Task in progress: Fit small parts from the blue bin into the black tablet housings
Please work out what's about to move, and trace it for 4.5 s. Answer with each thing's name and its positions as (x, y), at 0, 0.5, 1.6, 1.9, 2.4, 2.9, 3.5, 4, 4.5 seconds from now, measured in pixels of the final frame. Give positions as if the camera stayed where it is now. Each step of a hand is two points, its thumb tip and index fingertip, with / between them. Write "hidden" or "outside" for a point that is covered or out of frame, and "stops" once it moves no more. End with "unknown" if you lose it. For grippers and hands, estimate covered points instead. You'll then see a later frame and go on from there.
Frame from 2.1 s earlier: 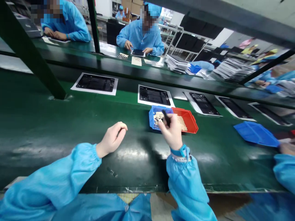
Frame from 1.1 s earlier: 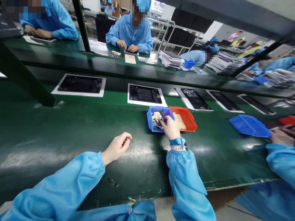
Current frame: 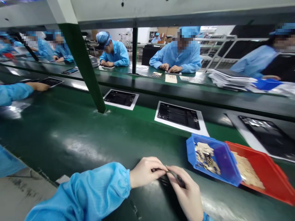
black tweezers: (180, 181) (223, 181) (178, 182) (177, 184) (216, 210) (194, 193) (175, 178) (168, 170) (168, 177)
small flex cable part: (166, 171) (165, 176) (164, 176) (164, 175) hidden hidden (169, 200) (142, 163) (143, 165)
left hand: (165, 171)/(168, 172) (164, 175)/(166, 180) (162, 175)/(162, 175) (161, 173)/(163, 175) (173, 153)/(173, 155) (240, 158)/(241, 161) (168, 200)/(163, 201) (139, 163)/(136, 169) (140, 164)/(136, 170)
right hand: (168, 173)/(166, 170) (212, 169)/(206, 170) (167, 177)/(165, 180) (166, 176)/(164, 181) outside/(188, 211) unknown

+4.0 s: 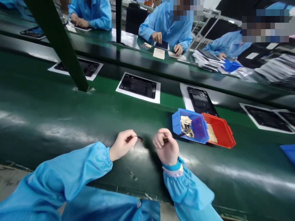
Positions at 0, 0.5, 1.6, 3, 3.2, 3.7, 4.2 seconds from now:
black tweezers: (165, 141) (163, 146) (163, 143) hidden (229, 169) (233, 170) (230, 166)
small flex cable part: (139, 138) (140, 139) (142, 142) hidden (208, 164) (212, 165) (206, 162)
black tablet housing on white sheet: (201, 101) (201, 101) (201, 101) (187, 99) (182, 98) (179, 97) hidden
left hand: (137, 138)/(134, 144) (138, 139)/(134, 145) (133, 128)/(141, 137) (170, 97)/(167, 95) (166, 94)/(163, 92) (164, 93)/(160, 92) unknown
right hand: (165, 135)/(157, 131) (152, 144)/(153, 139) (156, 140)/(152, 139) unknown

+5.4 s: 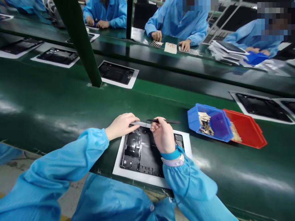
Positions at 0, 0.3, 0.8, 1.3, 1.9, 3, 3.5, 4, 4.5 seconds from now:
black tweezers: (164, 122) (156, 122) (156, 125) (157, 126) (155, 126) (158, 126) (167, 128) (140, 139) (133, 145)
small flex cable part: (149, 122) (142, 124) (140, 127) stops
left hand: (137, 124)/(139, 121) (134, 126)/(134, 128) (130, 128)/(130, 129) (130, 128)/(130, 130) (131, 128)/(134, 128) (132, 129)/(138, 128) (132, 130)/(142, 129) (131, 132)/(135, 127) (133, 142)/(137, 128)
right hand: (159, 117)/(157, 119) (149, 121)/(149, 123) (145, 124)/(146, 127) (144, 124)/(145, 128) (144, 125)/(145, 127) (147, 125)/(148, 128) (157, 125)/(153, 126) (141, 134)/(140, 135) (137, 132)/(137, 136)

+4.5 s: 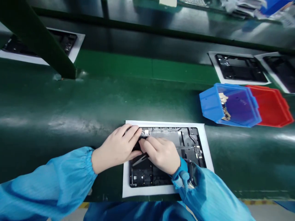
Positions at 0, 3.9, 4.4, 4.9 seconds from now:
black tweezers: (141, 160) (221, 98) (233, 94) outside
right hand: (143, 140)/(143, 143) (213, 104)/(213, 99) (222, 103)/(223, 102) (288, 93)/(279, 93)

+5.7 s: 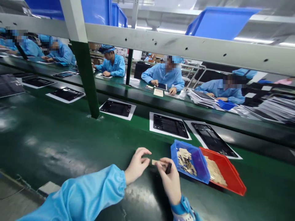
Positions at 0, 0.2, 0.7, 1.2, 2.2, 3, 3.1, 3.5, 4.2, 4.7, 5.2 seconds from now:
black tweezers: (168, 168) (165, 172) (167, 177) (164, 172) (227, 180) (166, 180) (166, 180) (164, 181) (193, 206) (191, 199) (152, 185)
small flex cable part: (155, 163) (151, 166) (154, 166) (153, 166) (151, 168) (153, 174) (153, 173) (151, 175) outside outside (140, 202)
left hand: (148, 157)/(150, 153) (143, 148)/(149, 157) (153, 167)/(153, 166) (152, 165)/(155, 166) (148, 166)/(149, 165) (150, 171)/(151, 172) (151, 171)/(152, 172) (149, 169)/(150, 171) (210, 160)/(209, 163) (186, 166)/(181, 174) (144, 195)/(141, 201)
right hand: (157, 161)/(160, 160) (154, 166)/(156, 166) (156, 167)/(158, 166) (153, 166)/(152, 164) (220, 175)/(219, 175) (154, 174)/(154, 176) (154, 173)/(153, 176) (153, 173)/(152, 176) outside/(177, 214) outside/(169, 181) (138, 198)/(139, 164)

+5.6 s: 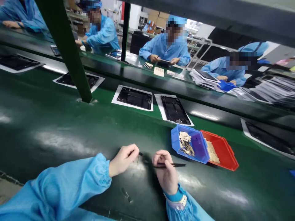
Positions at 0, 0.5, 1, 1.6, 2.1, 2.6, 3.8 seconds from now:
black tweezers: (170, 165) (164, 163) (163, 165) (162, 162) (168, 161) (190, 167) outside
small flex cable part: (141, 155) (142, 159) (142, 160) (144, 162) (151, 159) (173, 163) (213, 207)
black tablet housing on white sheet: (174, 110) (174, 110) (174, 110) (174, 110) (174, 110) (166, 107) (143, 210)
left hand: (139, 150)/(137, 158) (139, 154)/(137, 159) (138, 156)/(137, 160) (140, 156)/(139, 163) (136, 140)/(135, 146) (153, 103)/(150, 103) (133, 188)/(130, 178)
right hand: (166, 159)/(157, 154) (153, 160)/(153, 155) (154, 161)/(153, 158) (155, 160)/(152, 157) (160, 158)/(158, 156) (185, 163)/(180, 161) (247, 216)/(228, 200)

